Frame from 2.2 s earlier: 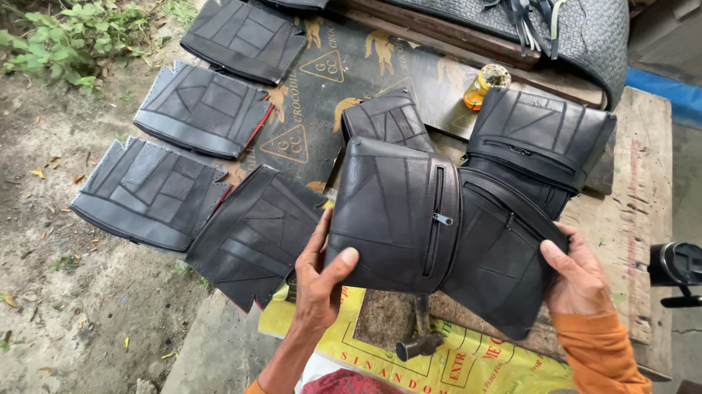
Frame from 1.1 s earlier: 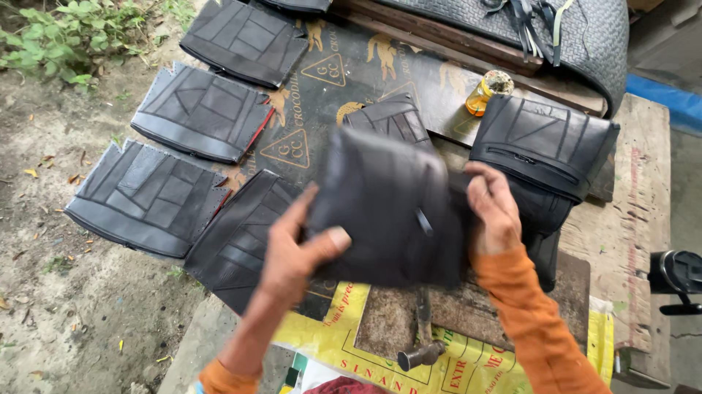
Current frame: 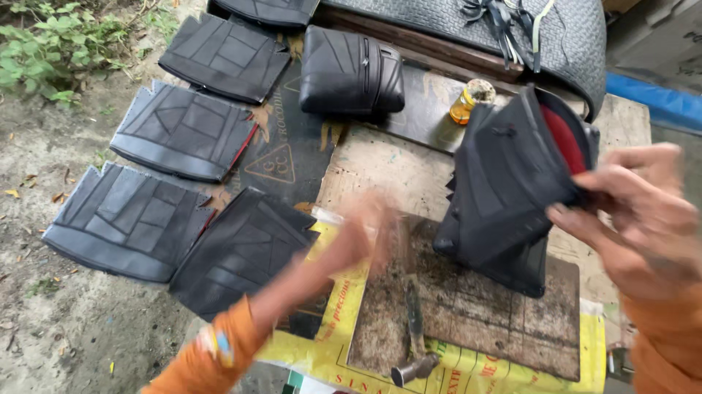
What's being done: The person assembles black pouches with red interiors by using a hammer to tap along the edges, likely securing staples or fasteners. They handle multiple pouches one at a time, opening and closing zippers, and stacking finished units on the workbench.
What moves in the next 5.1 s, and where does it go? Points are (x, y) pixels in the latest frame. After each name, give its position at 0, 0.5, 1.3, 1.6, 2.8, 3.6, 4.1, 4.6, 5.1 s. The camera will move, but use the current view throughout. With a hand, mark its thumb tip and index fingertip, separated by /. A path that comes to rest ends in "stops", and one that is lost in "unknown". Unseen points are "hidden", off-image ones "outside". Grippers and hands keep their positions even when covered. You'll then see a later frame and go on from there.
hammer: (415, 334) (410, 294) (399, 359) outside (451, 279) (447, 274) (454, 271) (469, 274) (498, 268)
black leather zip pouch: (516, 181) (552, 303) (540, 336) (450, 324) (457, 322) (465, 314) (470, 308) (486, 308) (493, 315)
left hand: (390, 229)/(397, 209) (404, 365)/(428, 341) outside/(483, 324) (315, 306)/(335, 181) (411, 304)/(455, 277) (438, 265)/(476, 223) (451, 257)/(480, 216) (463, 270)/(493, 234) (490, 277)/(517, 237)
right hand: (553, 219)/(568, 195) (584, 341)/(592, 313) (543, 384)/(541, 365) (472, 371)/(465, 360) (484, 358)/(470, 348) (473, 353)/(464, 346) (482, 342)/(467, 332) (494, 325)/(476, 316) (490, 321)/(475, 313)

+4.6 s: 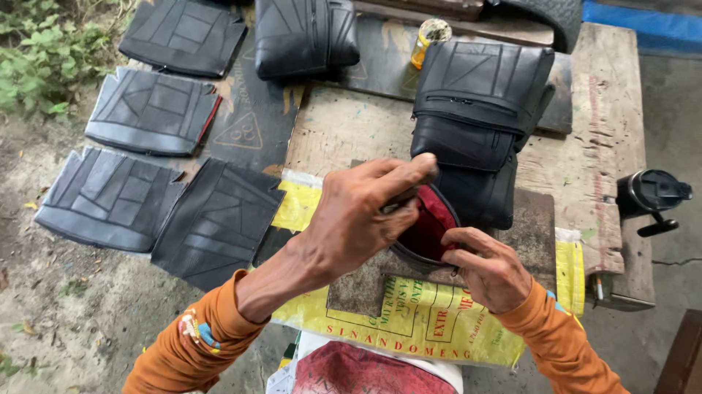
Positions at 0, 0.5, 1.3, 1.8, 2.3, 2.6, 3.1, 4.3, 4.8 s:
hammer: (404, 197) (435, 190) (454, 213) (457, 219) (384, 163) (394, 167) (392, 165) (375, 156) (393, 162)
black leather zip pouch: (428, 230) (429, 231) (391, 196) (392, 190) (390, 236) (385, 246) (390, 246) (393, 220) (390, 222)
left hand: (415, 203)/(435, 162) (444, 209)/(463, 164) (481, 222)/(493, 189) (471, 247)/(483, 193) (418, 196)/(408, 96) (403, 188)/(414, 157) (405, 189)/(408, 162) (389, 181)/(392, 156) (407, 183)/(411, 165)
right hand: (469, 263)/(450, 256) (465, 259)/(448, 253) (462, 259)/(444, 251) (460, 258)/(442, 240) (388, 286)/(375, 269) (380, 298)/(361, 276) (391, 283)/(370, 263) (389, 266)/(379, 248) (383, 255)/(401, 226)

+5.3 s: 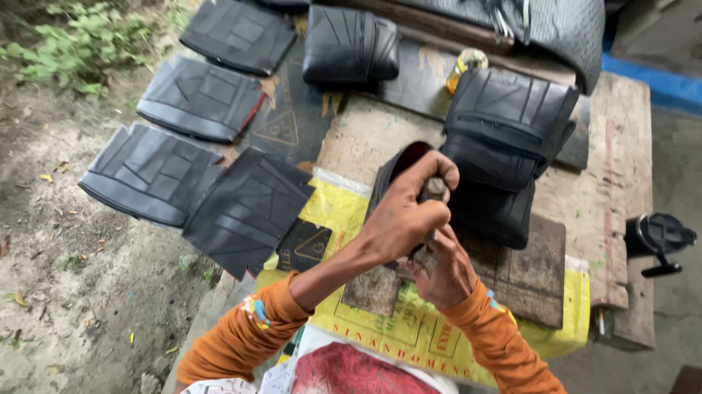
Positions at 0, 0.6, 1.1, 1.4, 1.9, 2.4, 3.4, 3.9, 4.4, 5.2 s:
hammer: (434, 192) (422, 190) (425, 178) (430, 181) (402, 235) (389, 242) (379, 209) (380, 179) (386, 177) (353, 212)
black leather zip pouch: (400, 181) (410, 254) (406, 265) (409, 265) (519, 246) (479, 111) (405, 42) stops
black leather zip pouch: (510, 113) (510, 113) (510, 113) (510, 113) (510, 113) (511, 121) (513, 131) (511, 133) (618, 74) (439, 198)
left hand: (439, 203)/(449, 181) (435, 214)/(439, 190) (434, 200)/(438, 178) (451, 194)/(456, 167) (419, 316)/(440, 288) (401, 318)/(418, 300) (420, 255)/(450, 225) (441, 207)/(470, 170) (441, 208)/(475, 174) (367, 234)/(382, 190)
right hand: (403, 260)/(423, 230) (413, 298)/(406, 275) (408, 327)/(403, 304) (409, 325)/(406, 296) (559, 271)/(586, 251) (498, 101)/(536, 63) (568, 108)/(597, 82) (571, 113)/(588, 88) outside (468, 230)/(498, 217)

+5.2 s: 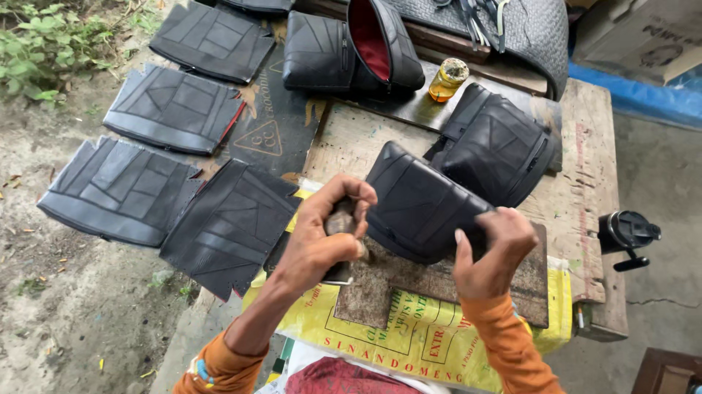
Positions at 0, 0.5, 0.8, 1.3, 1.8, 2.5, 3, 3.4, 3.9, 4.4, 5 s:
hammer: (342, 224) (360, 222) (315, 226) (378, 204) (411, 193) (419, 186) (416, 192) (353, 253) (249, 271) (266, 262) (313, 262)
black leather zip pouch: (422, 204) (409, 179) (405, 190) (395, 269) (396, 267) (394, 261) (402, 263) (428, 241) (478, 269) (455, 272) (492, 295)
left hand: (357, 246)/(371, 201) (388, 237)/(372, 184) (363, 242)/(339, 200) (410, 221)/(408, 173) (429, 211)/(436, 173) (435, 206)/(438, 174) (430, 215)/(430, 182) (384, 294)/(369, 212) (254, 306)/(234, 251) (272, 296)/(268, 235) (324, 293)/(323, 241)
right hand: (453, 235)/(481, 221) (404, 215)/(389, 183) (469, 198)/(455, 163) (413, 281)/(414, 258) (382, 325)/(390, 301) (378, 313)/(386, 291) (383, 308)/(408, 288) (421, 313)/(429, 296) (502, 354)/(487, 335) (485, 359)/(470, 336) (542, 390)/(521, 364)

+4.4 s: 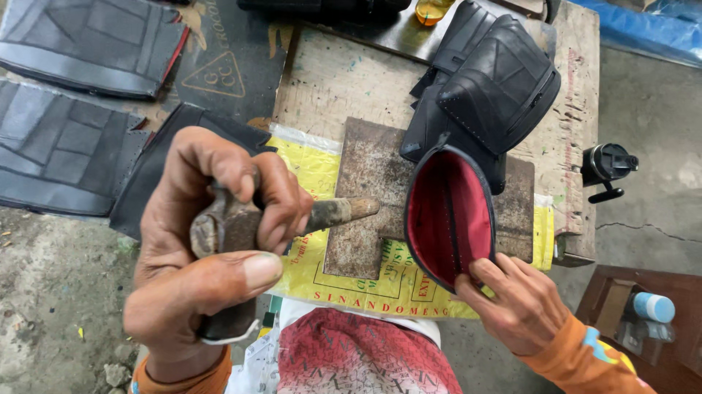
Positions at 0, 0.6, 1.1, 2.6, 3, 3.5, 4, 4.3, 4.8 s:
hammer: (236, 230) (296, 222) (295, 215) (423, 134) (439, 152) (434, 130) (413, 119) (425, 140) (274, 195)
black leather zip pouch: (450, 217) (486, 236) (453, 198) (406, 194) (388, 127) (391, 224) (394, 221) (392, 232) (399, 146)
left hand: (251, 272)/(234, 194) (315, 256)/(307, 195) (212, 296)/(176, 197) (450, 157)/(447, 123) (461, 179)/(461, 141) (453, 157)/(451, 114) (438, 143)/(433, 103) (440, 162)/(435, 127) (130, 274)/(50, 198)
right hand: (478, 299)/(463, 278) (532, 323)/(513, 301) (472, 286)/(461, 268) (376, 227)/(412, 197) (390, 228)/(402, 199) (380, 250)/(398, 230) (384, 281)/(393, 266) (377, 287)/(391, 267) (382, 230)/(402, 209)

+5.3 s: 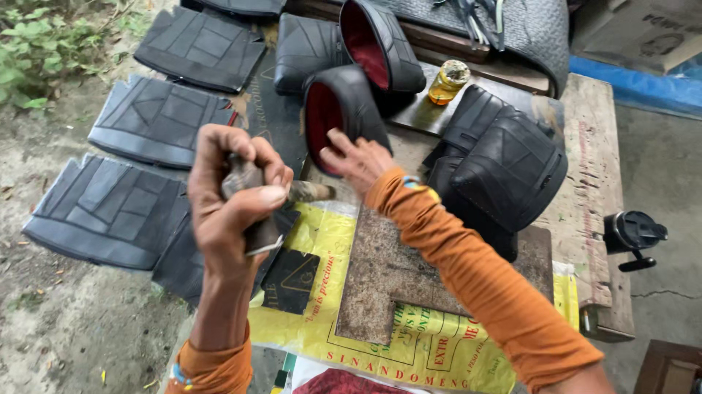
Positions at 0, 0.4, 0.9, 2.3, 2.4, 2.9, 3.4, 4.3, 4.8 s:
hammer: (252, 186) (268, 176) (260, 186) (419, 212) (414, 210) (409, 207) (403, 207) (397, 210) (407, 214)
black leather zip pouch: (346, 115) (333, 131) stops
black leather zip pouch: (509, 164) (509, 164) (527, 182) (392, 301) (390, 294) (391, 291) (396, 275) (399, 257) (382, 195)
left hand: (268, 196)/(242, 162) (288, 178)/(264, 151) (278, 195)/(251, 160) (436, 236)/(427, 203) (437, 232)/(428, 201) (433, 227)/(423, 194) (432, 223)/(422, 190) (421, 227)/(411, 195) (431, 227)/(423, 201)
right hand: (350, 167)/(328, 148) (509, 220)/(541, 214) (511, 222)/(532, 215) (389, 337)/(376, 315) (389, 337)/(376, 316) (391, 333)/(377, 312) (391, 311)/(394, 289) (388, 284)/(409, 265) (389, 284)/(413, 262)

